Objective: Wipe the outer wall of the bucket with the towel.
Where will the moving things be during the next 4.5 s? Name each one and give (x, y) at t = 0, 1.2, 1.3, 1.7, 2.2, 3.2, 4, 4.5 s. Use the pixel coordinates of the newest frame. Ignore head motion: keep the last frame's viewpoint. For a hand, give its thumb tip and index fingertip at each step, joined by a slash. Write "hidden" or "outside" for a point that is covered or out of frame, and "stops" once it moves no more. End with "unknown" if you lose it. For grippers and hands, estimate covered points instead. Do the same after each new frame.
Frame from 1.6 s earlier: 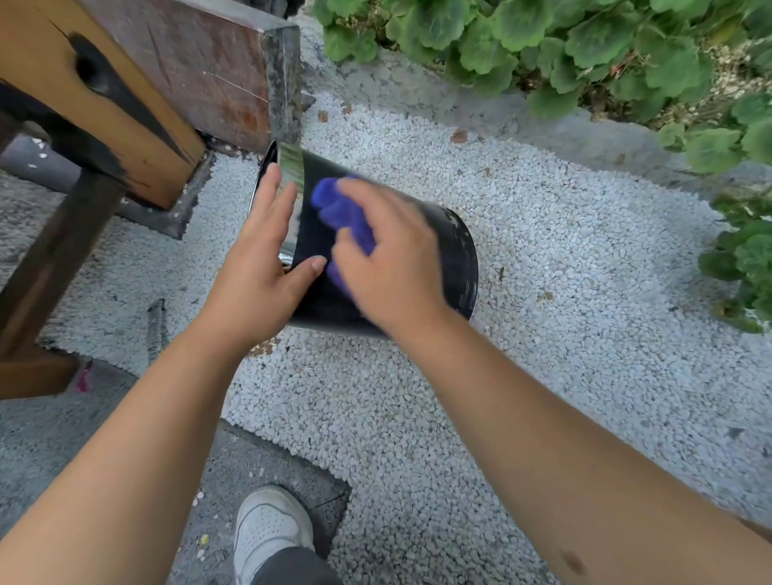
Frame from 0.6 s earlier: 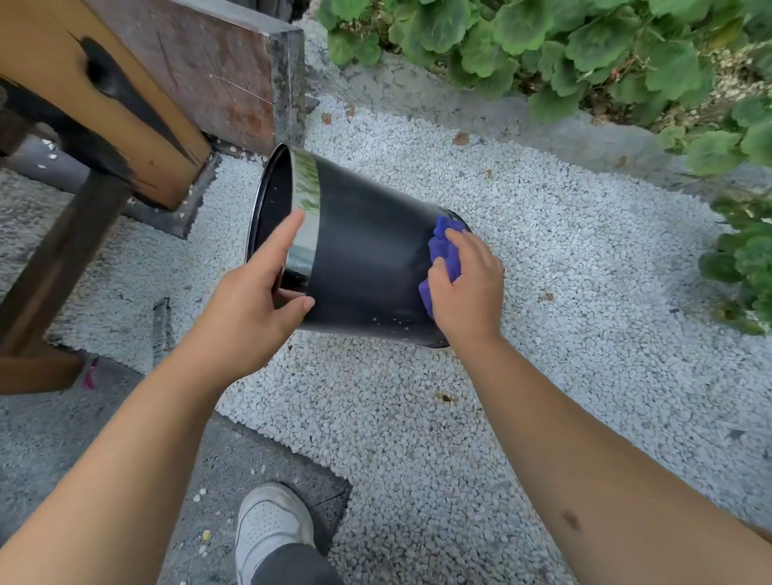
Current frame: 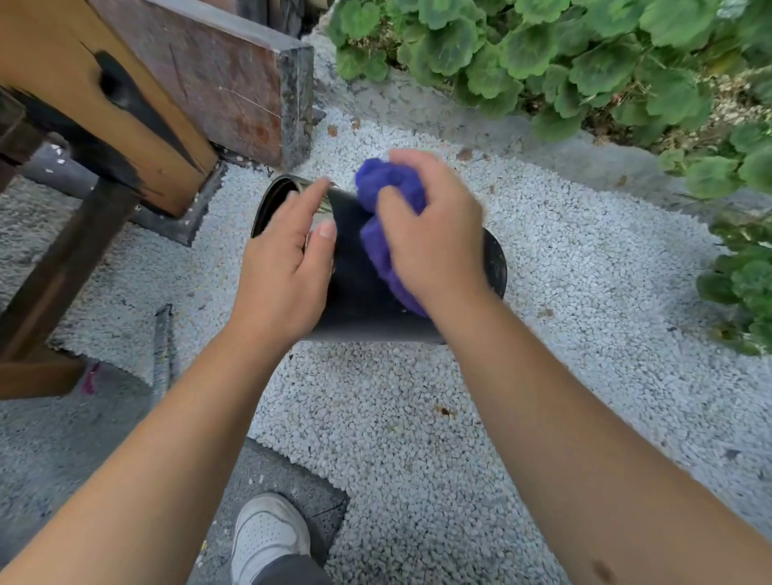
black bucket with silver rim: (362, 268) (366, 273) (367, 270) (369, 260) (359, 243) (360, 247) (371, 251) (369, 239)
purple towel: (386, 223) (340, 243) (336, 230) (420, 243) (451, 232) (459, 227) (491, 222) (460, 237)
left hand: (328, 224)/(322, 181) (312, 267)/(298, 203) (310, 262)/(297, 194) (312, 239)/(295, 167) (309, 257)/(319, 234) (311, 240)/(331, 210) (288, 252)/(293, 256) (298, 226)/(311, 202)
right hand: (389, 194)/(381, 159) (339, 230)/(342, 195) (321, 257)/(329, 218) (415, 252)/(428, 224) (449, 237)/(454, 211) (458, 239)/(458, 211) (498, 194)/(489, 170) (454, 259)/(455, 222)

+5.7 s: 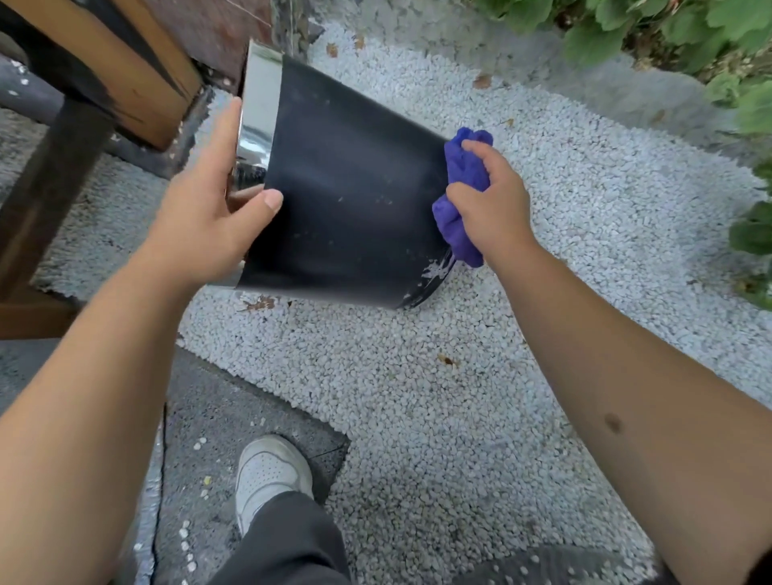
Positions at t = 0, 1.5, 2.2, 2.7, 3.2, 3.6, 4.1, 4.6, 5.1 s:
black bucket with silver rim: (338, 183) (329, 184) (337, 175) (336, 170) (359, 171) (353, 157) (354, 153) (340, 146) (343, 174)
purple towel: (462, 191) (444, 217) (429, 259) (442, 261) (483, 204) (474, 193) (446, 235) (464, 213) (466, 213)
left hand: (276, 192)/(255, 99) (280, 200)/(267, 113) (276, 175)/(250, 86) (293, 246)/(281, 143) (330, 170)/(338, 93) (320, 74)/(303, 26) (312, 82)/(297, 39) (288, 204)/(270, 202) (325, 165)/(299, 52)
right hand: (455, 190)/(460, 142) (439, 208)/(441, 171) (410, 269)/(437, 227) (428, 267)/(453, 226) (477, 186)/(499, 172) (472, 173)/(470, 156) (417, 247)/(460, 208) (446, 220)/(475, 176) (460, 209)/(477, 167)

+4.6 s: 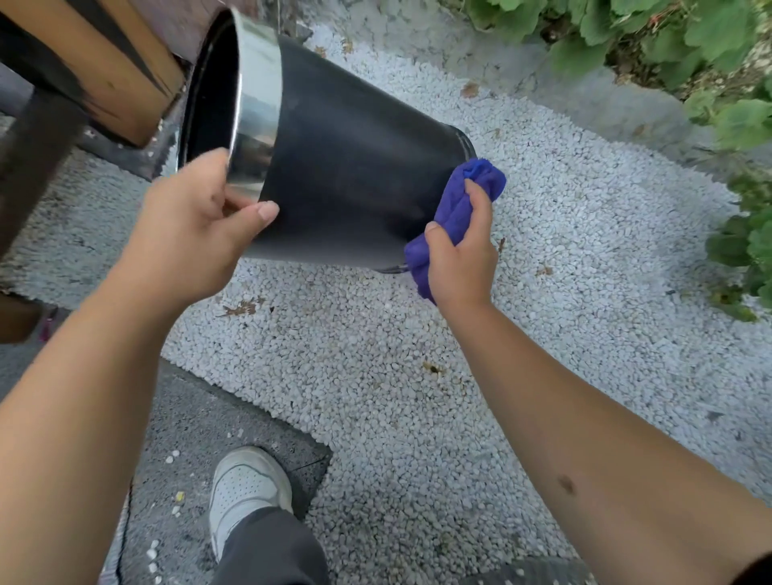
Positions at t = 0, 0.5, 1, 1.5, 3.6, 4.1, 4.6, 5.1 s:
black bucket with silver rim: (326, 147) (328, 176) (311, 162) (313, 165) (332, 197) (341, 180) (349, 164) (357, 149)
purple towel: (451, 220) (453, 219) (403, 262) (420, 247) (454, 244) (460, 239) (465, 233) (470, 228)
left hand: (270, 205)/(250, 203) (309, 166)/(284, 47) (256, 145)/(221, 75) (259, 159)/(263, 117) (295, 132)/(286, 84) unknown
right hand: (433, 226)/(463, 183) (448, 216)/(464, 174) (384, 288)/(407, 231) (414, 265)/(425, 213) (460, 229)/(451, 210) unknown

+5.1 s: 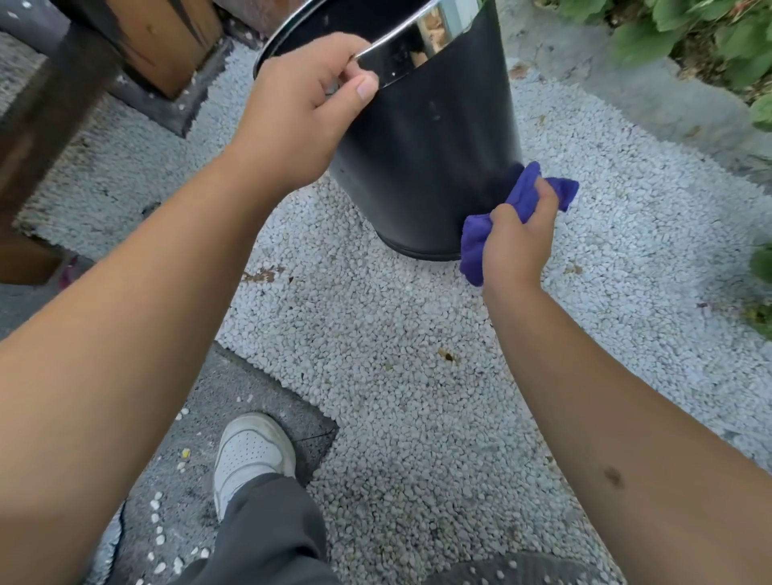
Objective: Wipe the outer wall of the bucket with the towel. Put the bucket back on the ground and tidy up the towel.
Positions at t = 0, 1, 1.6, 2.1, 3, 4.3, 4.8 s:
black bucket with silver rim: (410, 115) (410, 107) (472, 129) (470, 135) (444, 59) (428, 12) (428, 12)
purple towel: (509, 215) (483, 107) (438, 322) (654, 239) (638, 103) (540, 172) (478, 135)
left hand: (360, 85)/(361, 95) (393, 141)/(423, 66) (457, 212)/(486, 164) (343, 101)/(331, 85) (329, 81)/(325, 64) (526, 147)/(541, 159) outside
right hand: (501, 216)/(534, 179) (434, 174)/(460, 96) (452, 326)/(424, 330) (621, 118)/(596, 203) (596, 1)/(611, 43) (562, 151)/(569, 35) (569, 205)/(577, 192)

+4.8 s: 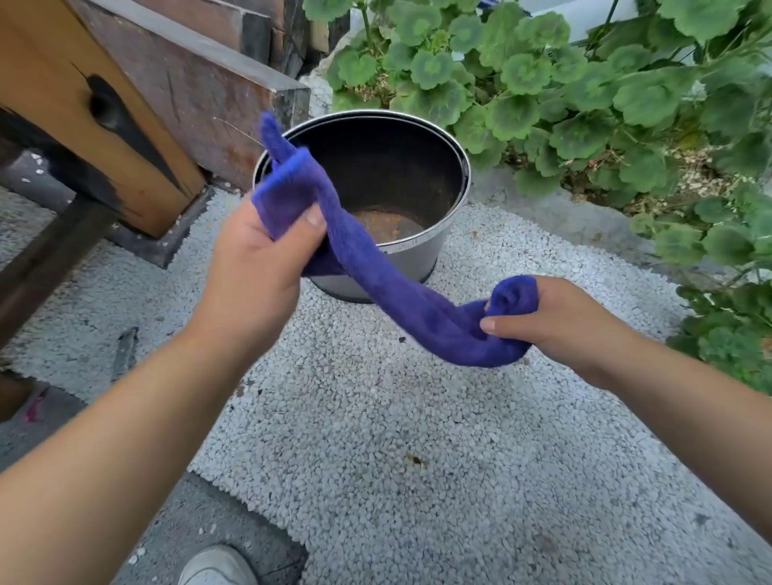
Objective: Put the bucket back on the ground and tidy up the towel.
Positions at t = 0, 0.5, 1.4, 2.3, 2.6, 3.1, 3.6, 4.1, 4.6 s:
purple towel: (392, 289) (361, 212) (599, 308) hidden hidden hidden hidden hidden hidden
left hand: (326, 210)/(329, 206) (381, 99)/(385, 93) (645, 315)/(623, 209) unknown
right hand: (481, 328)/(486, 318) (338, 355)/(326, 308) (592, 408)/(512, 267) unknown

